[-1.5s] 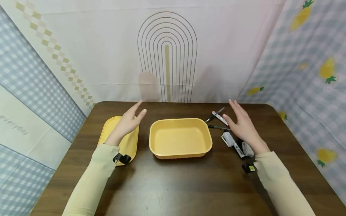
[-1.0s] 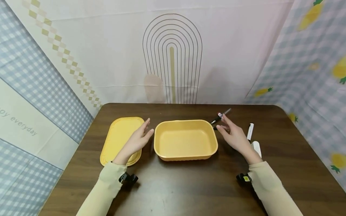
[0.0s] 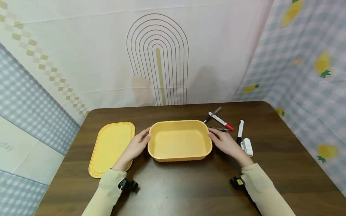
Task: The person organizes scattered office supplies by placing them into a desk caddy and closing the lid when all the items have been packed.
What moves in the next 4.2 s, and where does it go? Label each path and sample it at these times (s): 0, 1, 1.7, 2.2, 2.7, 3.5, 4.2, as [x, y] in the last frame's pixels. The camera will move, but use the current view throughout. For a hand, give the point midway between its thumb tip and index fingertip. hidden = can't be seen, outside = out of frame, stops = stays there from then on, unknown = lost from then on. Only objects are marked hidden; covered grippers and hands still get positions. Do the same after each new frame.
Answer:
right hand: [208, 130] [217, 111] [211, 114] [211, 117] [211, 118] [207, 121] [210, 114]

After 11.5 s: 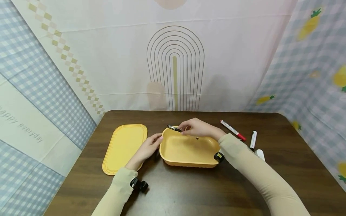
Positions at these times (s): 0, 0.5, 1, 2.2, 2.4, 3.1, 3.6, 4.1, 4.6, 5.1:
black gel pen with clear barrel: [183, 131] [183, 133] [185, 133] [188, 137] [188, 137] [187, 136] [188, 133] [189, 122] [191, 128] [189, 147]
right hand: [181, 132] [181, 133] [183, 134] [185, 137] [185, 137] [184, 135] [185, 133] [186, 120] [187, 127] [188, 124]

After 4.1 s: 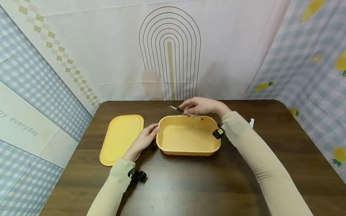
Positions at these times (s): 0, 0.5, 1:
black gel pen with clear barrel: [186, 113] [187, 119] [186, 138]
right hand: [183, 111] [184, 118] [185, 114]

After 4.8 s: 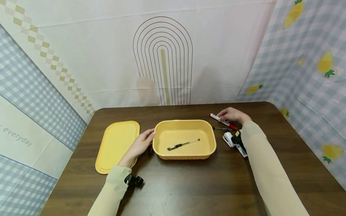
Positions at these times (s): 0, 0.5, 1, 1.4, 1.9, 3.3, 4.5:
white marker with red cap: [224, 121] [223, 119] [221, 113] [217, 109] [208, 105] [191, 111] [184, 122]
right hand: [219, 119] [218, 115] [216, 109] [213, 104] [204, 101] [188, 109] [180, 122]

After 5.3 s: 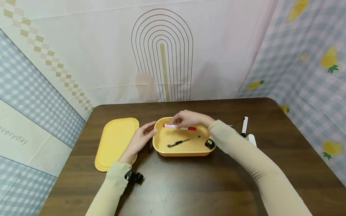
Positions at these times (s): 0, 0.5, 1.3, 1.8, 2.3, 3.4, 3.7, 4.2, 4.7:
right hand: [175, 127] [175, 128] [174, 131] [175, 130] [179, 120] [200, 108] [204, 107] [207, 112] [209, 118]

